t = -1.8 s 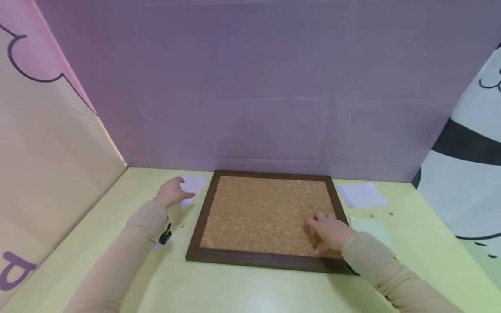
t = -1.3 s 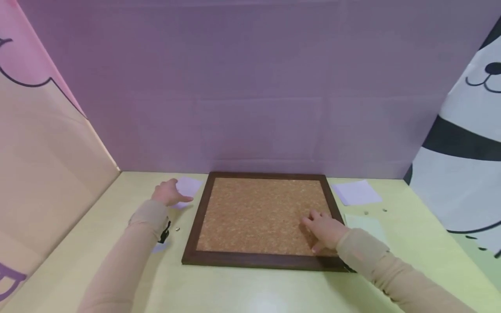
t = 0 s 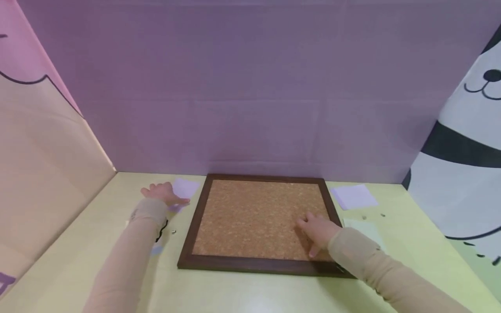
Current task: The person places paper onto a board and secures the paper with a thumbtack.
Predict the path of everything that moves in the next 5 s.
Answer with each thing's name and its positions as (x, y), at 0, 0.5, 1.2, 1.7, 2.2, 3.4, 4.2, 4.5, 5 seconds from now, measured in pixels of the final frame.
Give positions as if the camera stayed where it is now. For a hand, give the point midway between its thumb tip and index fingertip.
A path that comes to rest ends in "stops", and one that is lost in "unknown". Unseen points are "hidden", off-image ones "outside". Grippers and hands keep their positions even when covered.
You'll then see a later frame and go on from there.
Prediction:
left hand: (181, 196) (182, 195) (181, 195) (178, 197) (175, 196) (180, 197) (178, 200) (177, 199) (167, 195)

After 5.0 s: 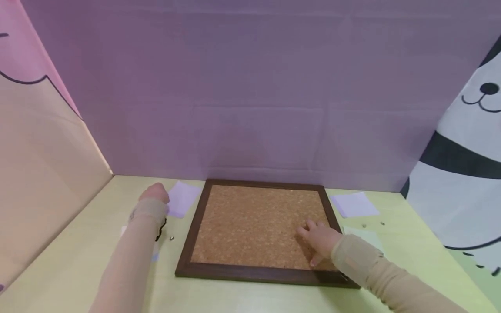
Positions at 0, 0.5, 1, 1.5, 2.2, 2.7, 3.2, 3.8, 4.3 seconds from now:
lavender square note paper: (182, 199) (181, 197) (179, 193) (183, 187) (191, 185) (197, 187) (204, 193) (213, 200) (221, 201)
left hand: (165, 200) (167, 197) (165, 195) (170, 189) (178, 188) (184, 189) (191, 195) (199, 202) (208, 202)

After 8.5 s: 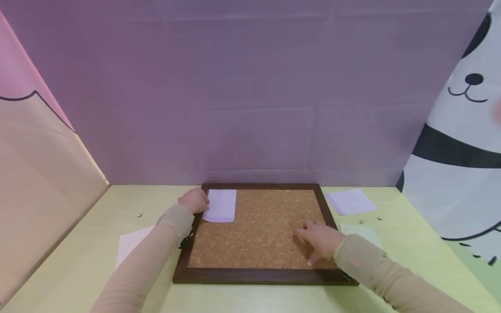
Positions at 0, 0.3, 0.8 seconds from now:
right hand: (302, 251) (300, 250) (263, 231)

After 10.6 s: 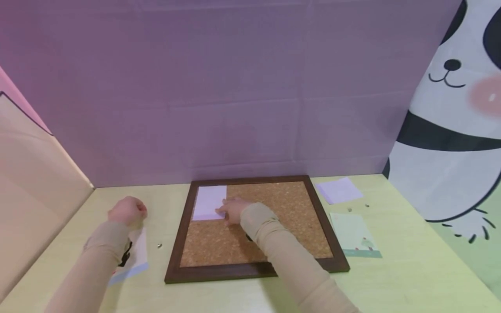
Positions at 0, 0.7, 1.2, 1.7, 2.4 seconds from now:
left hand: (147, 214) (169, 206) (188, 197) (196, 190) unknown

